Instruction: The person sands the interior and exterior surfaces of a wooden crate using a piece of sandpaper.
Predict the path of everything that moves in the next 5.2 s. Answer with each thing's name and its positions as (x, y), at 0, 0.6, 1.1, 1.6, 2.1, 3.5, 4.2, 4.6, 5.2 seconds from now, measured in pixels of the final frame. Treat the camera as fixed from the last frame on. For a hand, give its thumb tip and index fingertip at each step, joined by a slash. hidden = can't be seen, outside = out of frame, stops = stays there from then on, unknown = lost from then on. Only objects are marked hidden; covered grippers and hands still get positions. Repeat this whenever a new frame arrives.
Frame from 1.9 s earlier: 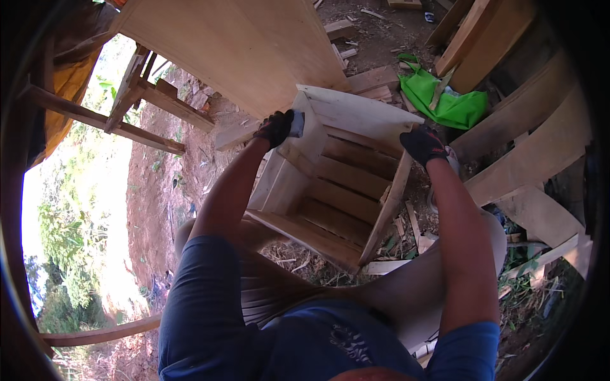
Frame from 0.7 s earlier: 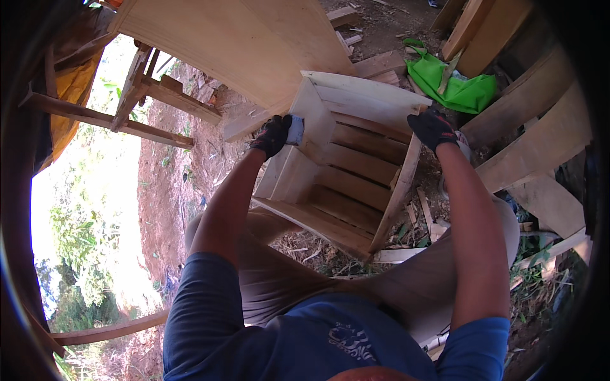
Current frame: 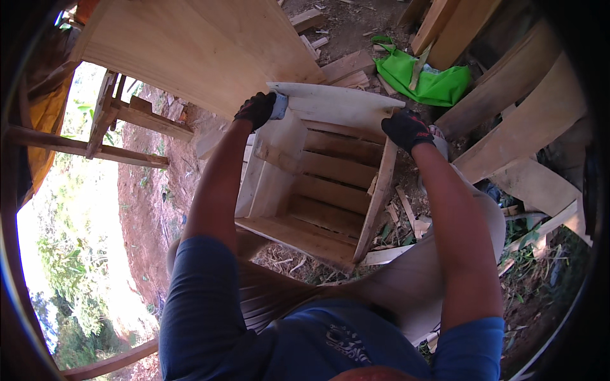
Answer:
blue-grey sandpaper: (279, 107) (252, 201) (266, 160) (281, 108) (246, 152) (243, 205) (242, 204) (230, 193) (228, 204)
left hand: (273, 97)/(264, 99) (248, 190)/(245, 193) (259, 149)/(252, 151) (275, 97)/(263, 100) (237, 149)/(243, 142) (237, 197)/(233, 193) (240, 194)/(236, 195) (229, 185)/(231, 196) (237, 198)/(233, 194)

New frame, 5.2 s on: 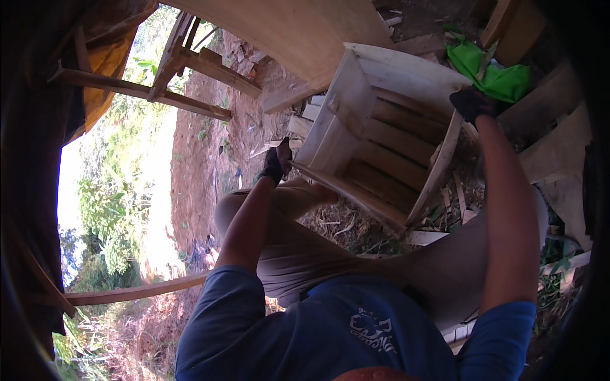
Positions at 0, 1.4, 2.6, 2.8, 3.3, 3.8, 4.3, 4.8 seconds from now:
blue-grey sandpaper: (285, 156) (298, 159) (276, 96) (275, 96) (350, 108) (306, 108) (304, 109) (302, 114)
slatted wooden crate: (381, 137) (387, 139) (396, 128) (398, 130) (410, 129) (385, 128) (387, 132) (394, 128)
left hand: (295, 151)/(291, 147) (295, 136)/(291, 147) (248, 78)/(259, 88) (247, 79)/(258, 88) (328, 78)/(334, 86) (284, 80)/(291, 90) (279, 80)/(288, 90) (280, 85)/(287, 95)
right hand: (456, 95)/(460, 95) (457, 99)/(459, 98) (294, 159)/(304, 153) (298, 156)/(306, 151) (315, 155)/(317, 144) (356, 186)/(368, 185) (350, 186)/(361, 185) (300, 154)/(310, 151)

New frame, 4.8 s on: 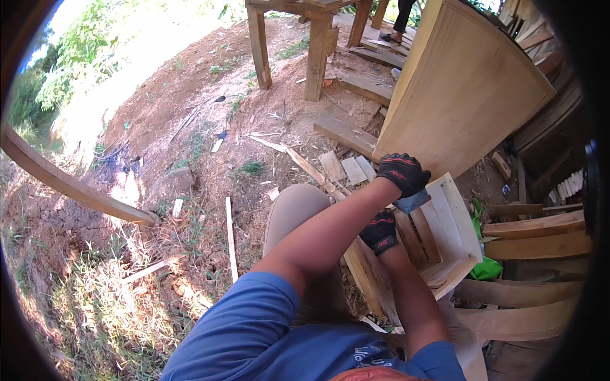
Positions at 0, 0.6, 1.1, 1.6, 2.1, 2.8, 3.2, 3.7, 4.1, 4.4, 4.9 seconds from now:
blue-grey sandpaper: (413, 201) (387, 198) (387, 197) (383, 196) (390, 197) (377, 197) (371, 282) (375, 295) (347, 243) (346, 244) (367, 281)
left hand: (428, 173)/(410, 173) (405, 175)/(388, 174) (393, 174)/(380, 173) (389, 178)/(379, 174) (396, 178)/(383, 172) (408, 181)/(380, 183) (395, 268)/(387, 259) (398, 287)/(386, 281) (370, 242)/(366, 236) (360, 239)/(371, 237) (393, 273)/(380, 269)
right hand: (359, 210)/(365, 214) (380, 261)/(386, 265) (398, 288)/(404, 293) (397, 283)/(407, 288) (389, 282)/(398, 287) (437, 278)/(441, 281) (465, 254)/(474, 250) (451, 256)/(456, 252) stops

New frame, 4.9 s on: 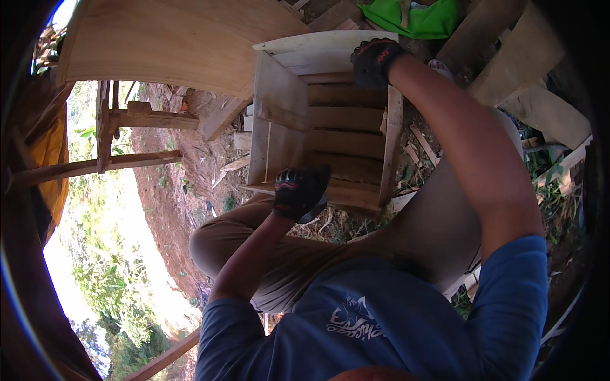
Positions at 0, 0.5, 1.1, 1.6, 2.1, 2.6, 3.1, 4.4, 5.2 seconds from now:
blue-grey sandpaper: (314, 211) (371, 222) (313, 212) (264, 200) hidden hidden hidden hidden hidden
left hand: (328, 174)/(317, 184) (379, 187)/(373, 183) (321, 174)/(317, 174) (273, 163)/(268, 174) (317, 174)/(311, 181) (370, 191)/(369, 183) (271, 166)/(269, 167) (401, 198)/(400, 194) (275, 176)/(275, 170)

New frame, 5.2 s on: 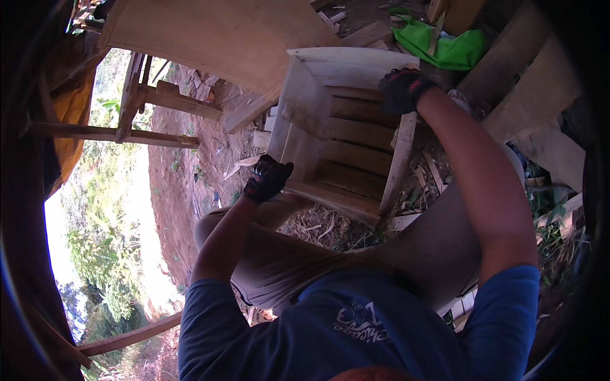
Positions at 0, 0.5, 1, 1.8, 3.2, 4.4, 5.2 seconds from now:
left hand: (288, 174)/(289, 168) (352, 192)/(354, 185) (382, 200)/(386, 190) (291, 176)/(293, 167) (308, 170)/(308, 163) (386, 204)/(392, 196) (282, 171)/(282, 170)

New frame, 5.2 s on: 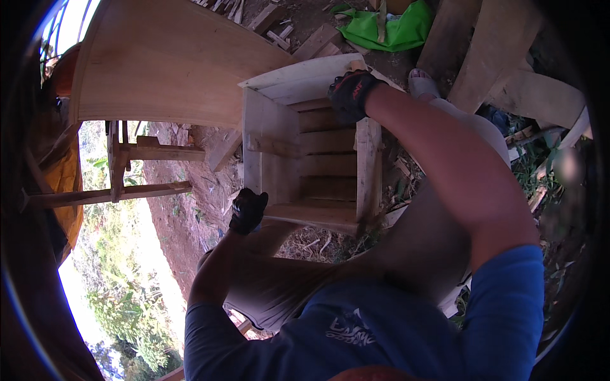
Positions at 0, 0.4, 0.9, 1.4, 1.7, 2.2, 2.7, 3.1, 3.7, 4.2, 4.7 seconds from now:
blue-grey sandpaper: hidden hidden hidden (280, 231) (254, 228) (284, 233) (323, 237) (258, 228) (276, 231) (292, 232) (261, 224)
left hand: (262, 200)/(262, 200) (309, 203)/(303, 198) (358, 213)/(362, 190) (290, 205)/(290, 195) (261, 202)/(263, 192) (345, 209)/(349, 194) (332, 212)/(336, 192) (268, 205)/(269, 198) (361, 213)/(362, 198) (305, 206)/(307, 195) (267, 204)/(267, 199)

